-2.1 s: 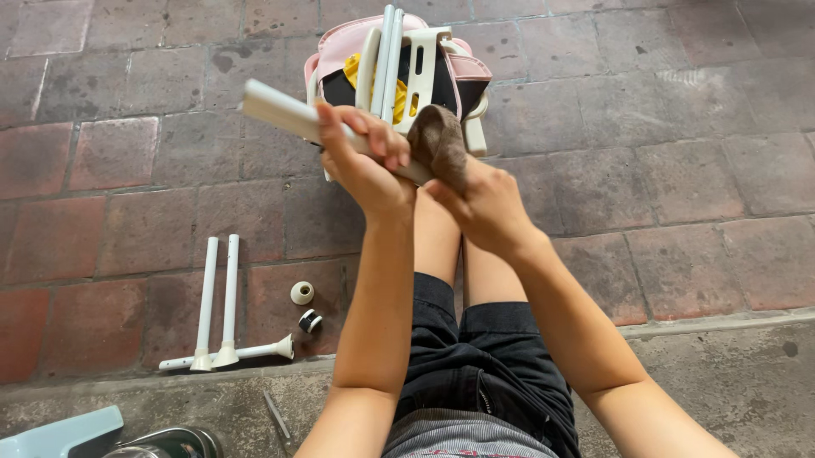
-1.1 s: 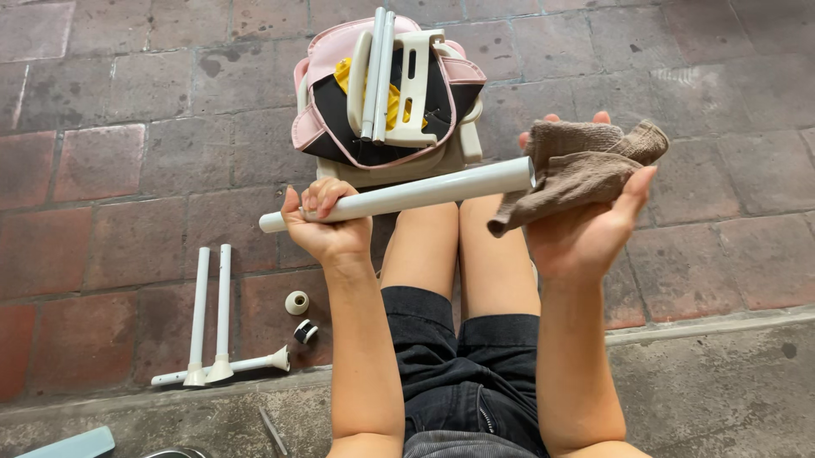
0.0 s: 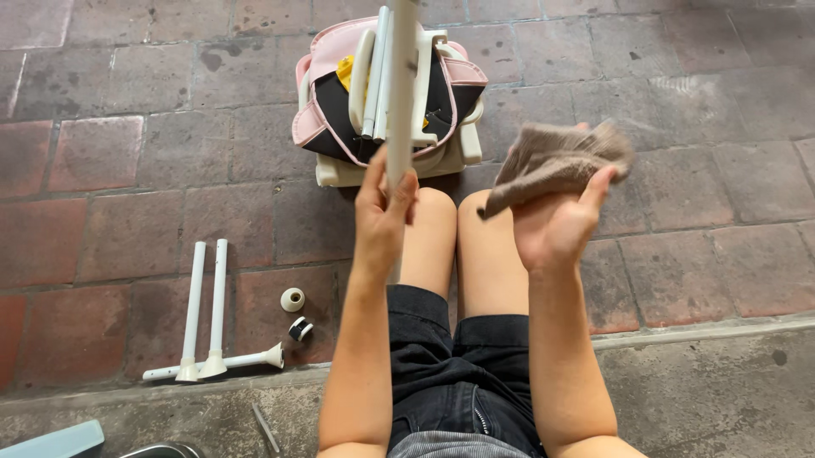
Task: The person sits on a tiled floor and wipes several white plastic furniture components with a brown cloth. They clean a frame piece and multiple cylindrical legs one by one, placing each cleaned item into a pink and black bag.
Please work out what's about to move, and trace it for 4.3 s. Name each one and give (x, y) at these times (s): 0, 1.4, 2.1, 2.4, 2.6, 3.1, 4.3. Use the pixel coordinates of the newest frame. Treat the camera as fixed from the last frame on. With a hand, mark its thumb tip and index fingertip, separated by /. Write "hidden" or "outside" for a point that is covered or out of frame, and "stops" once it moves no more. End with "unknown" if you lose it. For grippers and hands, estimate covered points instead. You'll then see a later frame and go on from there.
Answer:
white cylindrical leg tube: (400, 121) (471, 148) (502, 219) (488, 192) (510, 186) (520, 210) (494, 212)
brown cloth: (556, 163) (507, 128) (584, 121) (548, 101) (581, 94) (624, 76) (549, 156)
left hand: (407, 174)/(404, 142) (461, 200)/(457, 206) (463, 237)/(485, 275) (468, 227)/(456, 230) (479, 244)/(447, 240) (472, 257)/(464, 283) (463, 243)/(467, 275)
right hand: (620, 171)/(574, 124) (566, 116)/(532, 67) (598, 89)/(574, 20) (576, 59)/(568, 61) (634, 61)/(606, 62) (686, 81)/(631, 63) (605, 155)/(557, 122)

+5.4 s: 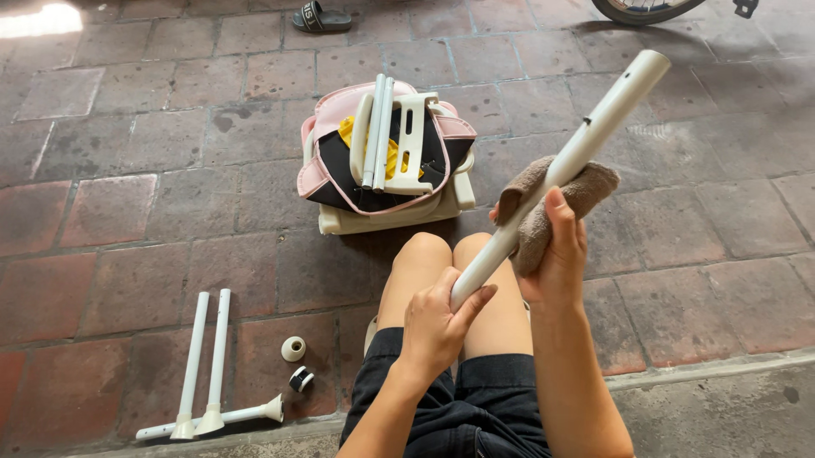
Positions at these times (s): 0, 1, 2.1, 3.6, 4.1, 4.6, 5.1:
white cylindrical leg tube: (548, 193) (401, 184) (510, 199) (495, 115) (421, 162) (388, 126) (372, 93)
brown cloth: (555, 204) (463, 300) (511, 237) (503, 120) (451, 209) (455, 226) (440, 222)
left hand: (487, 291)/(464, 300) (419, 203)/(422, 196) (506, 294)/(482, 260) (439, 210)/(448, 224) (412, 156)/(438, 157) (407, 128)/(408, 136) (392, 147)/(412, 156)
right hand: (555, 197)/(534, 185) (455, 305)/(440, 296) (490, 249)/(486, 227) (482, 121)/(479, 117) (448, 200)/(420, 217) (425, 243)/(426, 232) (413, 237)/(409, 227)

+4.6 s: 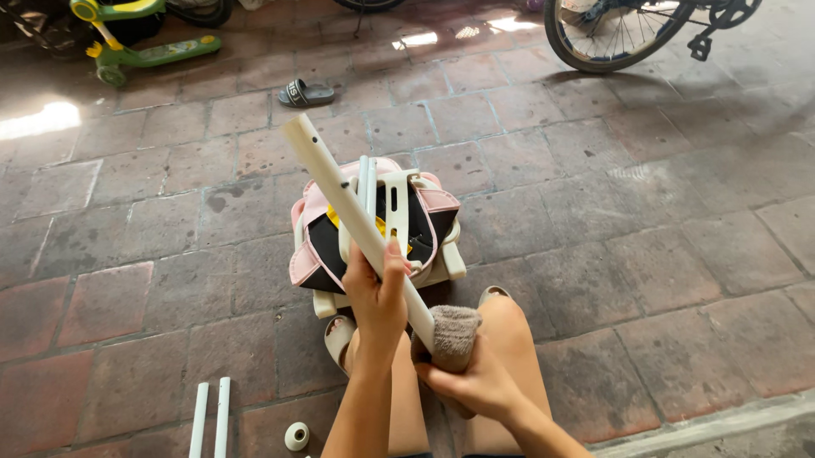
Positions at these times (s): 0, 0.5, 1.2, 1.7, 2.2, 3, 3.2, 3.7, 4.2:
white cylindrical leg tube: (372, 244) (353, 217) (308, 203) (476, 228) (479, 244) (447, 234) (406, 264) (357, 249) (383, 235)
brown cloth: (450, 346) (433, 351) (455, 338) (488, 235) (537, 154) (472, 288) (436, 334) (430, 351) (452, 324)
left hand: (391, 249)/(393, 251) (376, 276)/(399, 274) (354, 266)/(385, 275) (479, 339)/(463, 329) (430, 335)/(449, 361) (407, 283)/(412, 261) (416, 261)/(403, 253) (320, 232)/(346, 203) (381, 241)/(396, 213)
right hand: (418, 369)/(419, 353) (404, 375)/(400, 356) (448, 333)/(435, 324) (484, 221)/(462, 212) (547, 143)/(502, 120) (453, 305)/(460, 315) (426, 340)/(413, 325) (439, 327)/(383, 343) (451, 313)/(439, 307)

